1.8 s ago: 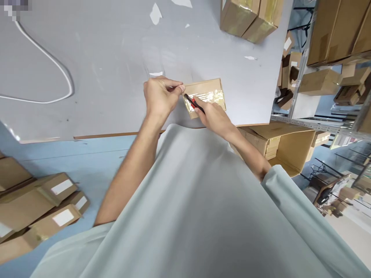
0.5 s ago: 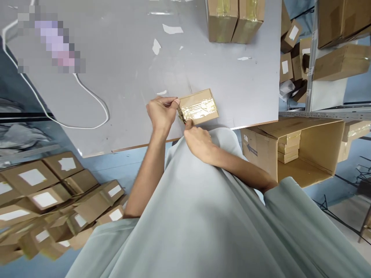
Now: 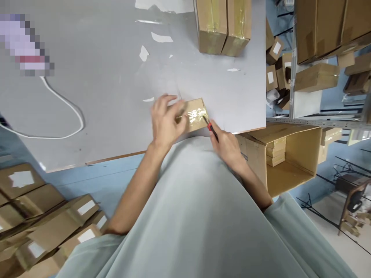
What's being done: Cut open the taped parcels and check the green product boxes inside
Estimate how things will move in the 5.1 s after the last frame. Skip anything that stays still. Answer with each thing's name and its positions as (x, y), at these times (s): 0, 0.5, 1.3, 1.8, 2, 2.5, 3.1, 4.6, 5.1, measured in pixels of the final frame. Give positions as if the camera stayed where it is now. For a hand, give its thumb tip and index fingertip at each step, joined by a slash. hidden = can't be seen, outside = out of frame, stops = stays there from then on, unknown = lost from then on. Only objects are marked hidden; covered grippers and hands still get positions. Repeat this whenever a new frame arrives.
small taped cardboard parcel: (190, 116) (190, 113) (187, 115) (188, 115) (188, 115) (191, 115) (168, 124) (181, 120) (185, 119)
red and black utility knife: (211, 128) (213, 119) (209, 121) (208, 122) (208, 119) (212, 124) (208, 121) hidden (223, 110)
left hand: (187, 116)/(186, 104) (207, 126)/(207, 114) (205, 127)/(208, 112) (206, 128)/(208, 115) (205, 126)/(208, 115) (206, 128)/(207, 114) (165, 142)/(156, 126) (172, 132)/(165, 113) (172, 132)/(164, 114)
right hand: (212, 134)/(208, 121) (212, 125)/(213, 111) (206, 130)/(212, 114) (206, 129)/(211, 113) (207, 126)/(211, 111) (211, 132)/(215, 120) (201, 113)/(203, 120) unknown

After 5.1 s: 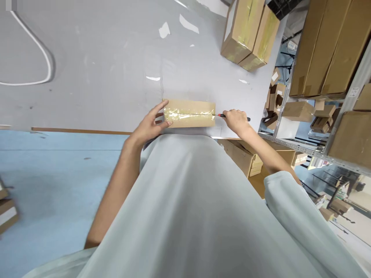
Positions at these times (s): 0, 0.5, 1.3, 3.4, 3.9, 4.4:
small taped cardboard parcel: (190, 114) (182, 115) (202, 114) (206, 111) (207, 115) (206, 115)
red and black utility knife: (228, 116) (233, 116) (226, 116) hidden hidden (195, 137)
left hand: (174, 122)/(169, 101) (166, 120)/(156, 99) unknown

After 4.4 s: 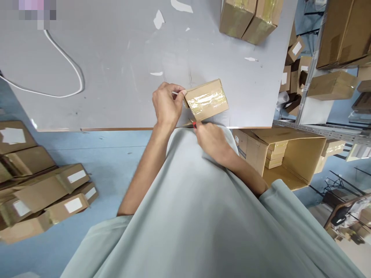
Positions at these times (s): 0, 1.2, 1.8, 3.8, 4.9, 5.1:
small taped cardboard parcel: (207, 100) (206, 97) (209, 98) (207, 109) (194, 103) (199, 105)
red and black utility knife: (194, 125) (228, 99) (229, 102) (239, 112) stops
left hand: (188, 88)/(185, 88) (223, 111)/(221, 97) (222, 112)/(221, 99) (209, 123)/(202, 105) (197, 121)/(190, 99) (187, 121)/(189, 105)
right hand: (196, 129)/(195, 126) (225, 101)/(226, 98) (231, 110)/(230, 110) (225, 99)/(219, 101) (221, 96)/(208, 102) unknown

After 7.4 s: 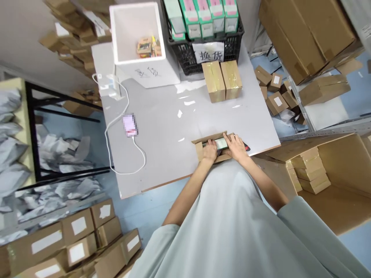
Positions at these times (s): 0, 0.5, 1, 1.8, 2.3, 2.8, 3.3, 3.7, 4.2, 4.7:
green product box with pink picture: (218, 144) (219, 146) (169, 152) hidden hidden hidden hidden hidden hidden hidden
left hand: (216, 152)/(215, 143) (210, 154)/(212, 144) (184, 145)/(182, 140) (151, 156)/(141, 138) unknown
right hand: (227, 151)/(223, 133) (226, 155)/(224, 134) (211, 155)/(210, 132) (181, 152)/(184, 130) unknown

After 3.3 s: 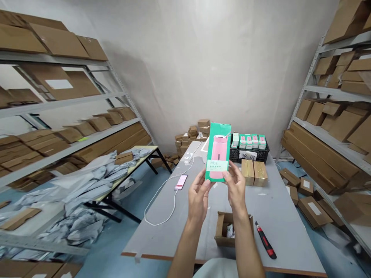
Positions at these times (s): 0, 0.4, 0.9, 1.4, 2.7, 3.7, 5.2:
green product box with pink picture: (219, 152) (216, 154) (220, 156) (217, 156) (224, 162) (225, 161) (231, 165)
left hand: (209, 178)/(209, 167) (215, 180)/(206, 169) (212, 178)/(209, 171) (218, 179)/(199, 167) (217, 183)/(214, 173) (220, 183)/(214, 176) (221, 185)/(217, 177)
right hand: (223, 171)/(224, 160) (222, 172)/(226, 160) (224, 175)/(228, 157) (225, 170)/(227, 158) (224, 173)/(232, 156) (226, 171)/(233, 158) (235, 171)/(242, 154)

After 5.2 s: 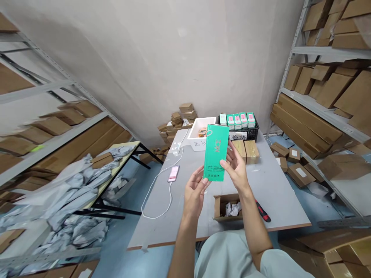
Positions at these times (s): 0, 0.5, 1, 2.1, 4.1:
green product box with pink picture: (216, 153) (211, 164) (205, 196) (224, 171) (214, 118)
left hand: (207, 177)/(203, 167) (195, 171)/(198, 165) (197, 171)/(206, 171) (218, 179)/(212, 185) unknown
right hand: (220, 161)/(227, 139) (217, 178)/(215, 168) (211, 226)/(203, 231) (235, 165)/(235, 168) (221, 142)/(225, 141)

